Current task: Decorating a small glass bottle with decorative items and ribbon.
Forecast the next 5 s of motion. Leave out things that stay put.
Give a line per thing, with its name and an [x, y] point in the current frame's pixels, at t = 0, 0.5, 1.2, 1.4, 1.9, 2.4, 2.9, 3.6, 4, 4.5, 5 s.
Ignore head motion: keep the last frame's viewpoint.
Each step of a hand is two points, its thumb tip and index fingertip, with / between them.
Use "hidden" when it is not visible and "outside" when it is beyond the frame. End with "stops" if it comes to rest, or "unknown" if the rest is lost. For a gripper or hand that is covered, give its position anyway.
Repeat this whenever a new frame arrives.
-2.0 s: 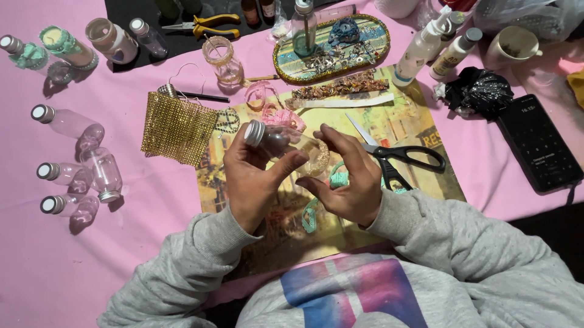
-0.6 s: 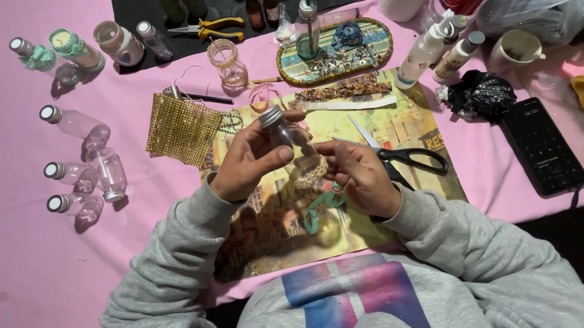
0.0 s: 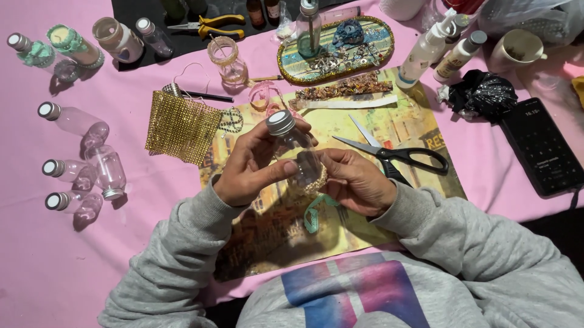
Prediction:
small clear bottle with silver cap and gold trim: [297, 153] [297, 145] [303, 155] [304, 154] [301, 150] [300, 173] [315, 179] [319, 181] [320, 180] [321, 181] [317, 176]
left hand: [294, 169]/[301, 124] [301, 154]/[299, 120] [309, 176]/[306, 126] [308, 174]/[308, 127] [303, 165]/[302, 118] [303, 201]/[310, 175] [328, 201]/[335, 159] [327, 198]/[338, 172] [329, 197]/[339, 172] [329, 196]/[339, 173] [328, 194]/[335, 168]
right hand: [326, 157]/[302, 158] [321, 153]/[311, 154] [327, 150]/[308, 149] [326, 151]/[305, 152] [323, 153]/[300, 154] [342, 176]/[318, 145] [341, 195]/[334, 138] [346, 180]/[339, 140] [349, 177]/[341, 139] [348, 177]/[339, 141] [352, 178]/[339, 132]

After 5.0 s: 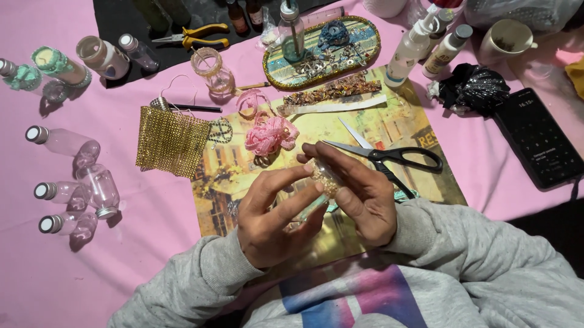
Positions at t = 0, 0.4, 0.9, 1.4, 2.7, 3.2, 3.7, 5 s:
small clear bottle with silver cap and gold trim: [304, 191] [304, 192] [304, 188] [289, 158] [283, 135] [285, 131] [293, 139] [251, 194]
left hand: [317, 208]/[320, 184] [317, 208]/[322, 188] [315, 206]/[285, 156] [289, 153]/[274, 122] [298, 92]/[300, 91] [302, 91]/[302, 88] [312, 103]/[310, 100] [277, 203]/[265, 174]
right hand: [339, 192]/[324, 145] [336, 188]/[323, 148] [365, 182]/[333, 135] [306, 191]/[303, 134] [285, 178]/[259, 149] [281, 179]/[259, 145] [291, 192]/[265, 154] [376, 48]/[374, 91]

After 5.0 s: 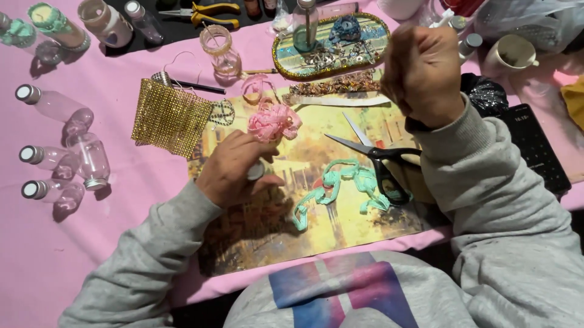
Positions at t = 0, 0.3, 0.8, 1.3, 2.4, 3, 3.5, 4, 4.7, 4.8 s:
small clear bottle with silver cap and gold trim: [255, 172] [245, 171] [244, 163] stops
gold glitter strip with white backing: [338, 100] [338, 100] [338, 100] [338, 100] [338, 100] [338, 100] [314, 101] [323, 124] [347, 153] [341, 154]
copper stone-chip trim strip: [336, 87] [336, 87] [326, 84] [328, 78] [365, 14] [337, 61] [353, 72] stops
rose-gold glitter trim strip: hidden hidden [303, 92] [314, 87] [315, 70] [312, 81] [313, 88] stops
left hand: [282, 182]/[273, 151] [271, 176]/[262, 152] [267, 174]/[256, 142] [241, 172]/[237, 129] [262, 77]/[266, 66] [279, 93]/[276, 70] [264, 91]/[266, 81] [297, 143]/[293, 135] [330, 182]/[330, 186] [322, 181]/[323, 187]
right hand: [398, 32]/[390, 77] [391, 31]/[398, 75] [335, 88]/[332, 75] [336, 87]/[339, 71] [372, 37]/[371, 28] [339, 98]/[340, 79] [337, 115]/[328, 104] [351, 129]/[338, 116] [348, 171]/[337, 163] [355, 154]/[340, 150]

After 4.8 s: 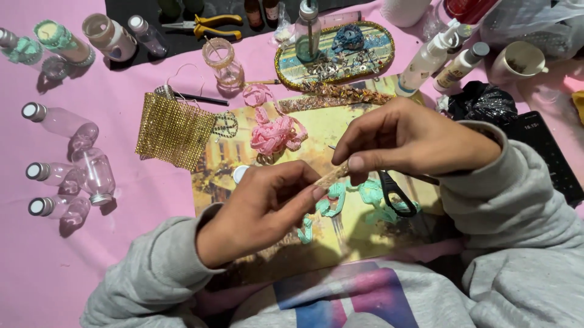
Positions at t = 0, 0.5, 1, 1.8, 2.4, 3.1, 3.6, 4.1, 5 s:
gold glitter strip with white backing: [332, 177] [327, 185] [324, 189] [321, 195] stops
left hand: [321, 192]/[322, 199] [318, 187]/[317, 189] [316, 188]/[311, 189] [318, 194]/[309, 200] stops
right hand: [354, 166]/[338, 161] [337, 178]/[324, 174] [334, 174]/[322, 164] [333, 181]/[322, 173] stops

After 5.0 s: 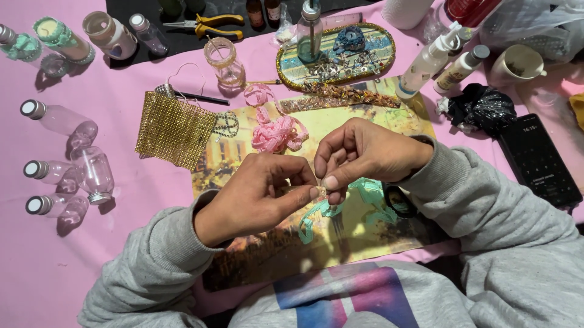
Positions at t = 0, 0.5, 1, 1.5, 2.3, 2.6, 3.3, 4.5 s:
gold glitter strip with white backing: [320, 190] [320, 188] [319, 187] [319, 186] [317, 181] [317, 181] [316, 168] [312, 155]
left hand: [314, 194]/[307, 196] [313, 192]/[311, 192] [313, 192]/[309, 190] [312, 189]/[308, 189] [309, 186]/[302, 185] [310, 185]/[306, 185] [309, 174]/[305, 170] [303, 160]/[305, 162]
right hand: [331, 184]/[323, 177] [330, 183]/[323, 176] [330, 182]/[323, 175] [328, 182]/[323, 174] [326, 176]/[336, 159] [325, 178]/[342, 156] [329, 161]/[313, 161] [325, 161]/[318, 156]

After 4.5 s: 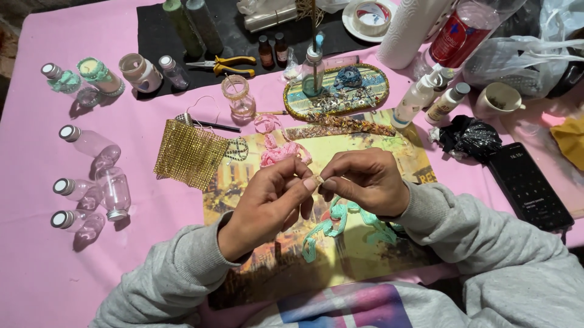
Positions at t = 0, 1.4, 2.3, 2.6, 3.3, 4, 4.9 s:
left hand: [311, 184]/[312, 186] [312, 185]/[312, 197] [312, 188]/[312, 197] [313, 188]/[313, 198] [313, 189]/[312, 199] [313, 190]/[312, 200] [312, 184]/[315, 195]

